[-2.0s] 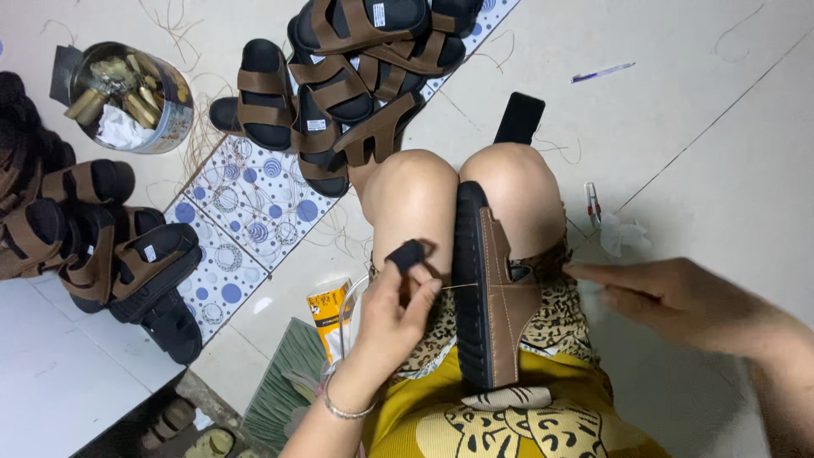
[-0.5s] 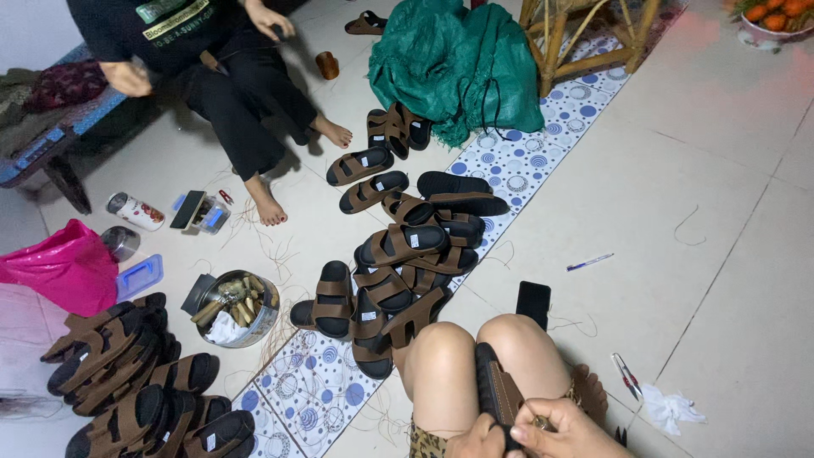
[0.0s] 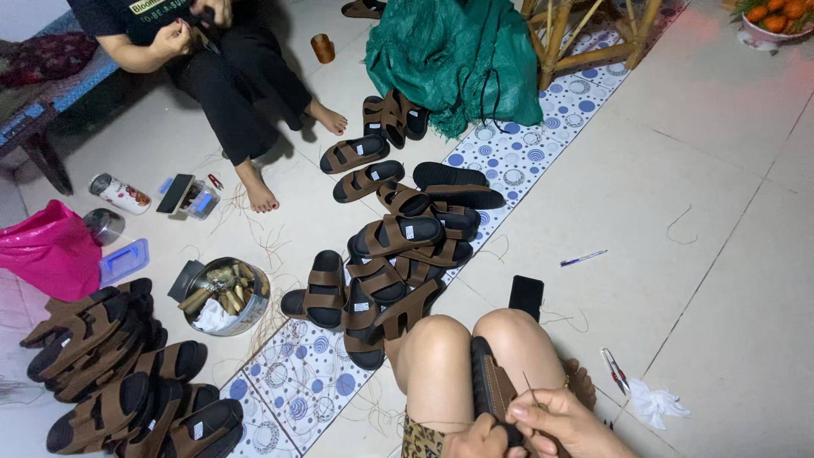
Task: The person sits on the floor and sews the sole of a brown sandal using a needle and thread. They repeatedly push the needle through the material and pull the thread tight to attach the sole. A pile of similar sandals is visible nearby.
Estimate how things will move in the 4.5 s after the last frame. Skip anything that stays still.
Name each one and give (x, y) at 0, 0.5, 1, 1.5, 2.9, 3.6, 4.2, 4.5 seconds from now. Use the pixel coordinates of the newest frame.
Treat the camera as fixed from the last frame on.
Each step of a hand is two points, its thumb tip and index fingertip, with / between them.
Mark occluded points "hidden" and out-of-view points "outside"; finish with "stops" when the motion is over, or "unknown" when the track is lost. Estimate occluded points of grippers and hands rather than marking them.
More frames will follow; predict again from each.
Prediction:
brown sandal with black sole: (496, 405) (503, 421) (503, 421) (503, 421) (503, 421) (503, 421) (498, 413) (498, 420)
sewing awl needle: (537, 405) (512, 438) (552, 412) (659, 392) hidden (553, 431) (542, 426) (499, 427)
brown sewing thread: (509, 392) (475, 428) (498, 403) (508, 432) (460, 384) (476, 412) (438, 390) (436, 388)
left hand: (522, 444)/(502, 431) (430, 457)/outside (454, 433)/(456, 413) outside (380, 321)/(394, 315) (452, 397)/(448, 388) (499, 454)/(481, 391) (496, 456)/(471, 380)
right hand: (515, 407)/(510, 423) (489, 439)/(487, 434) (531, 396)/(525, 403) (637, 369)/(624, 357) (555, 405)/(538, 423) outside/(522, 425) (553, 448)/(510, 421) (504, 436)/(506, 417)

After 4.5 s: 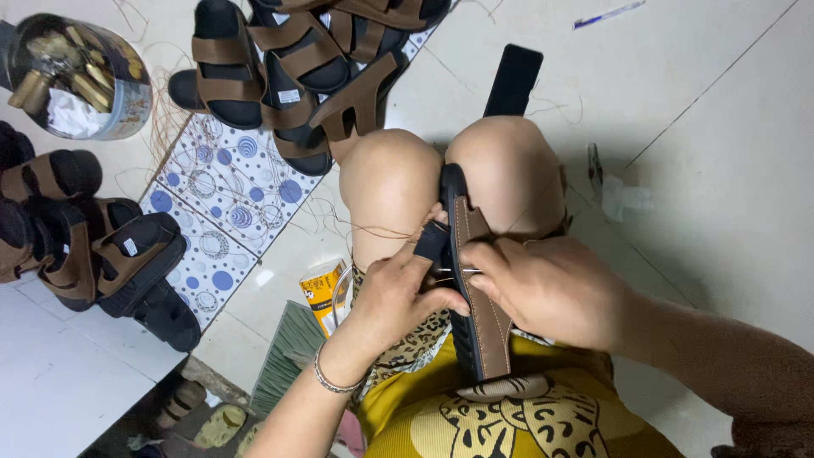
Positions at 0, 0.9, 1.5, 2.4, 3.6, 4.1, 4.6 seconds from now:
sewing awl needle: (473, 271) (502, 267) (610, 259) (777, 144) hidden (575, 276) (563, 270)
brown sewing thread: (394, 234) (448, 288) (447, 264) (474, 268) (484, 266) (491, 277) (431, 245)
left hand: (467, 308)/(443, 223) (408, 312)/(422, 309) (338, 253)/(326, 230) (439, 303)/(411, 324) (427, 287)/(429, 293) (432, 257)/(452, 288) (311, 98)/(339, 89)
right hand: (478, 281)/(483, 261) (496, 285)/(495, 248) (582, 274)/(544, 234) (722, 127)/(735, 141) (580, 202)/(577, 205) (542, 274)/(522, 228) (586, 268)/(561, 305)

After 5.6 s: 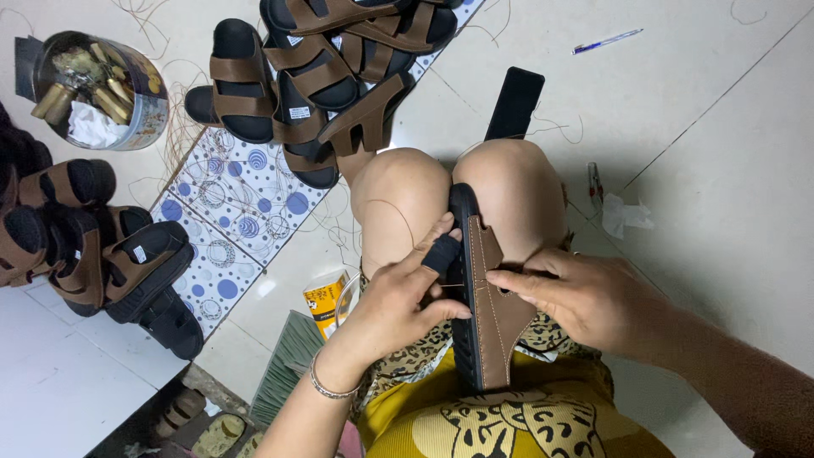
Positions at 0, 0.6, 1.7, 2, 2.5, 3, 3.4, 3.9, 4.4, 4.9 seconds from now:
sewing awl needle: (534, 275) (485, 275) (621, 265) (550, 269) (647, 268) (604, 283) (564, 285) (527, 283) (804, 172) (720, 190)
brown sewing thread: (401, 216) (398, 215) (468, 273) (441, 269) (470, 274) (472, 276) (453, 275) (446, 268) (499, 274) (425, 217)
left hand: (470, 314)/(461, 246) (473, 305)/(460, 228) (382, 258)/(375, 233) (303, 257)/(316, 241) (409, 283)/(413, 255) (421, 285)/(402, 306) (376, 269)/(373, 280) (374, 271)/(375, 245) (438, 329)/(461, 332) (326, 108)/(329, 74)
right hand: (533, 292)/(493, 272) (497, 283)/(487, 274) (619, 265)/(586, 215) (545, 267)/(525, 276) (607, 276)/(597, 261) (554, 302)/(554, 259) (528, 320)/(523, 277) (546, 279)/(532, 270) (771, 177)/(778, 142) (544, 314)/(529, 313)

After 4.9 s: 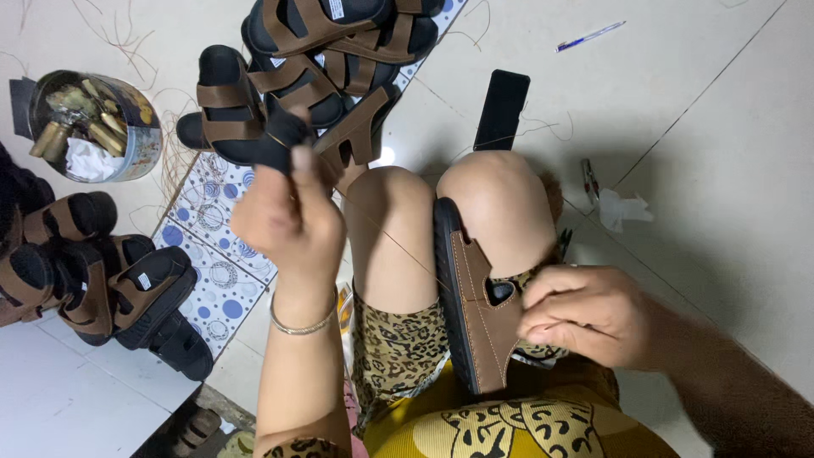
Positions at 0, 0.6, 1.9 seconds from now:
sewing awl needle: (704, 191) (616, 215) (478, 281)
brown sewing thread: (401, 248) (400, 265) (386, 220)
left hand: (294, 152)/(294, 119) (259, 156)/(276, 178) (469, 318)/(424, 292)
right hand: (529, 334)/(516, 332) (584, 199)/(587, 171) (493, 291)/(479, 279)

